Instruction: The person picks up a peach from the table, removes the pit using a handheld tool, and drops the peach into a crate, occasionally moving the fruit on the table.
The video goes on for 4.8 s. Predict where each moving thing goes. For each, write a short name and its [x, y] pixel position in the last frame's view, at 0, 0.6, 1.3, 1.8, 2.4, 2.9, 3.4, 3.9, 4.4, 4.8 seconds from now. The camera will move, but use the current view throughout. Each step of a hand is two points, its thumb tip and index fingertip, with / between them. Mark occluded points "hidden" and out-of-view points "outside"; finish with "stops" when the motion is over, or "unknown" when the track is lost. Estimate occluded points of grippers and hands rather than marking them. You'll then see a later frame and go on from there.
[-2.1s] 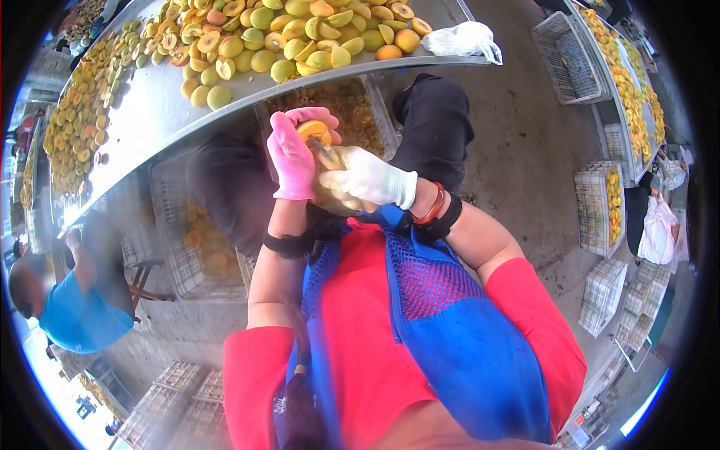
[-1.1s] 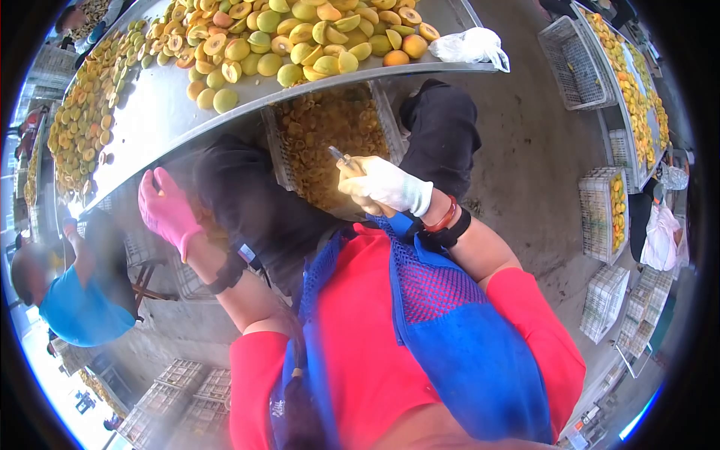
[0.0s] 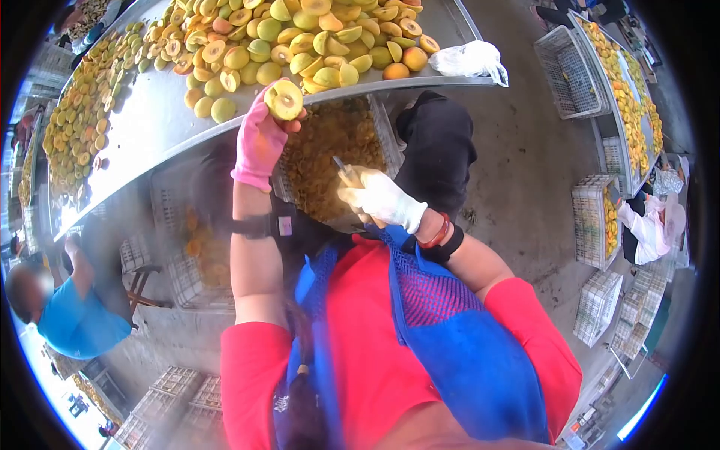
metal pitting tool: [348, 174] [337, 154] [334, 165] [332, 172] [340, 175] [340, 196] [332, 191] [333, 183] [337, 181] [347, 175]
yellow-green peach half: [285, 100] [316, 151] [319, 158] [320, 158] [332, 153] [336, 172] [198, 185] hidden hidden hidden
yellow-green peach half: [224, 109] [224, 109] [224, 109] [224, 109] [224, 109] [224, 109] [224, 109] [224, 109] [267, 88] [278, 97]
left hand: [261, 101]/[285, 83] [287, 131]/[327, 124] [298, 133]/[333, 134] [300, 132]/[334, 140] [298, 129]/[338, 131] [315, 145]/[346, 156] [157, 181]/[190, 158] [214, 116]/[196, 108] [277, 94]/[256, 77] [295, 109]/[269, 78]
right hand: [341, 194]/[347, 192] [336, 172]/[349, 163] [334, 185]/[340, 172] [328, 187]/[332, 178] [336, 199]/[338, 200] [334, 222]/[344, 222] [331, 216]/[335, 216] [328, 203]/[333, 201] [335, 191]/[337, 196] [341, 194]/[344, 192]

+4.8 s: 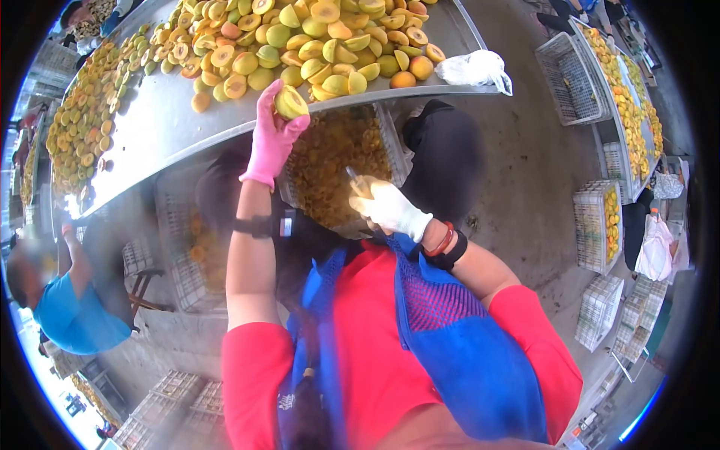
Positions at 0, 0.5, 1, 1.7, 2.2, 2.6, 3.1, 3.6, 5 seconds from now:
metal pitting tool: [358, 182] [355, 166] [353, 179] [351, 193] [346, 186] [348, 198] [335, 213] [336, 185] [342, 165]
yellow-green peach half: [290, 103] [325, 160] [339, 175] [341, 176] [340, 166] [341, 176] [303, 179] hidden hidden
yellow peach half: [292, 77] [292, 77] [292, 77] [292, 77] [292, 77] [292, 77] [292, 77] [292, 77] [330, 162]
left hand: [307, 116]/[281, 84] [329, 178]/[317, 124] [323, 155]/[342, 143] [331, 154]/[354, 156] [320, 145]/[341, 143] [315, 151]/[347, 156] [254, 151]/[310, 145] [198, 162]/[185, 162] [310, 141]/[344, 144]
right hand: [351, 201]/[354, 198] [355, 185]/[362, 172] [350, 197]/[350, 184] [349, 216]/[349, 219] [340, 208]/[340, 209] [344, 224]/[347, 223] [334, 238]/[342, 238] [333, 203]/[338, 201] [345, 181]/[357, 173]

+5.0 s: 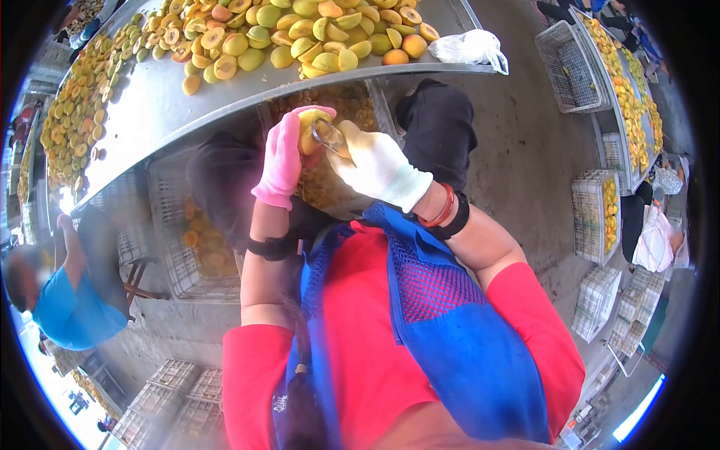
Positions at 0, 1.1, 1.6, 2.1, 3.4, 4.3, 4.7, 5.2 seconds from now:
metal pitting tool: [328, 137] [326, 156] [327, 158] [328, 166] [341, 175] [340, 156] [342, 138] [373, 98]
yellow peach half: [312, 129] [308, 133] [313, 136] [320, 140] [341, 145] hidden hidden hidden
golden peach half: [235, 44] [235, 44] [235, 44] [235, 44] [235, 44] [235, 44] [264, 65] [336, 111]
left hand: [293, 111]/[330, 116] [283, 109]/[322, 112] [293, 108]/[326, 115] [310, 109]/[336, 126] [333, 119]/[354, 127] [231, 66]/[215, 60] [267, 59]/[272, 62] [343, 114]/[330, 93]
right hand: [331, 154]/[344, 146] [320, 160]/[322, 160] [318, 167]/[321, 167] [318, 181]/[320, 173] [335, 207]/[339, 209] [331, 173]/[340, 171] [331, 154]/[334, 152] [352, 120]/[362, 97]

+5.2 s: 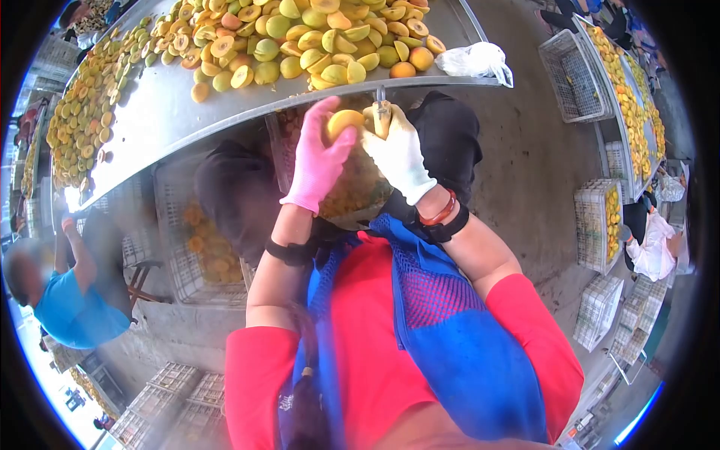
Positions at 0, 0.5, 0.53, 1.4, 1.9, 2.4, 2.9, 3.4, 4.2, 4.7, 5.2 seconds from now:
metal pitting tool: [381, 112] [376, 122] [376, 123] [344, 151] [341, 156] [346, 168] [346, 177] [333, 184] [354, 151] [354, 151] [348, 147]
golden peach half: [345, 126] [351, 136] [348, 136] [327, 132] [331, 133] [331, 146] [343, 151] [207, 173] hidden hidden hidden
orange-yellow peach half: [242, 77] [242, 77] [242, 77] [242, 77] [242, 77] [242, 77] [242, 77] [242, 77] [242, 77] [266, 89] [316, 128]
left hand: [352, 128]/[340, 107] [352, 134]/[346, 114] [349, 132]/[343, 112] [310, 134]/[324, 110] [313, 132]/[329, 113] [323, 142]/[332, 123] [330, 138]/[350, 129] [172, 175]/[199, 148] [242, 84]/[240, 62] [269, 92]/[261, 81] [303, 117]/[317, 101]
right hand: [360, 134]/[371, 111] [359, 143]/[369, 119] [357, 144]/[366, 121] [336, 167]/[338, 157] [337, 183]/[335, 178] [340, 191]/[342, 194] [341, 203]/[348, 203] [323, 197]/[329, 196] [344, 167]/[347, 164] [347, 170]/[346, 165] [344, 166]/[349, 157]

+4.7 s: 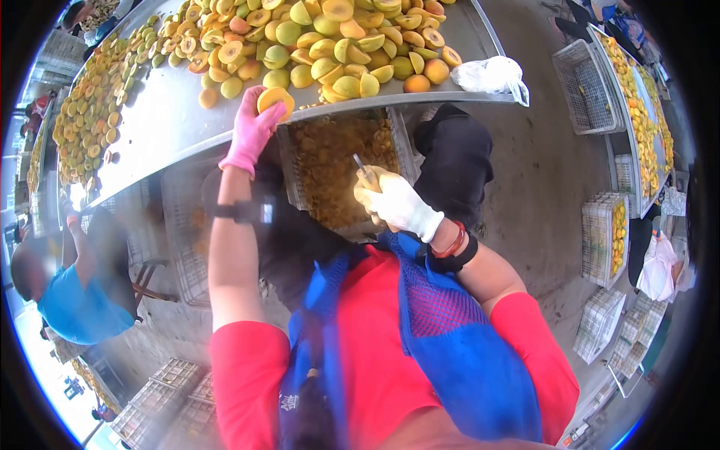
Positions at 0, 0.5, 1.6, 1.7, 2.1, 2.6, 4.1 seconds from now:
metal pitting tool: [366, 174] [360, 173] [365, 181] [365, 183] [361, 194] [357, 205] [346, 220]
orange-yellow peach half: [276, 105] [328, 158] [355, 166] [357, 165] [352, 177] [346, 184] [239, 197]
left hand: [279, 106]/[270, 94] [314, 146]/[329, 125] [342, 160]/[353, 138] [341, 158]/[358, 140] [311, 160]/[355, 148] [324, 171]/[353, 156] [189, 192]/[234, 164]
right hand: [358, 194]/[357, 187] [355, 193]/[360, 183] [356, 203]/[356, 198] [354, 202]/[355, 195] [354, 214]/[353, 214] [348, 226]/[351, 228] [342, 230]/[338, 217]

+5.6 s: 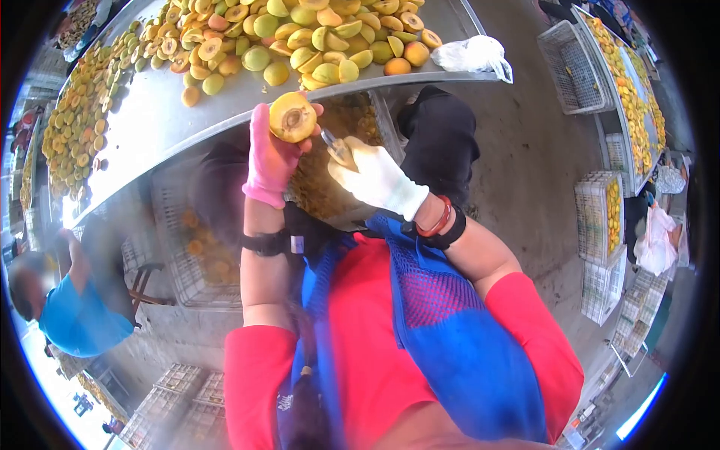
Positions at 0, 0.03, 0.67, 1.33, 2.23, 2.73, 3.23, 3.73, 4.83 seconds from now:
metal pitting tool: [336, 148] [338, 148] [340, 156] [336, 156] [336, 181] [330, 183] [329, 177] [342, 160] [338, 156]
large yellow peach half: [292, 117] [297, 122] [324, 138] [325, 136] [334, 149] [157, 200] hidden hidden hidden
small yellow peach half: [276, 74] [276, 74] [276, 74] [276, 74] [276, 74] [276, 74] [276, 74] [281, 60] [358, 180]
left hand: [260, 104]/[302, 95] [264, 107]/[307, 99] [295, 134]/[325, 116] [303, 131]/[327, 119] [300, 137]/[346, 124] [135, 206]/[148, 190] [266, 85]/[252, 66] [289, 75]/[271, 62] [310, 140]/[326, 115]
right hand: [335, 169]/[340, 159] [335, 167]/[341, 158] [335, 179]/[333, 170] [330, 171]/[331, 164] [331, 207]/[338, 208] [326, 208]/[331, 206] [325, 197]/[334, 195] [335, 181]/[339, 176] [331, 188]/[337, 193]

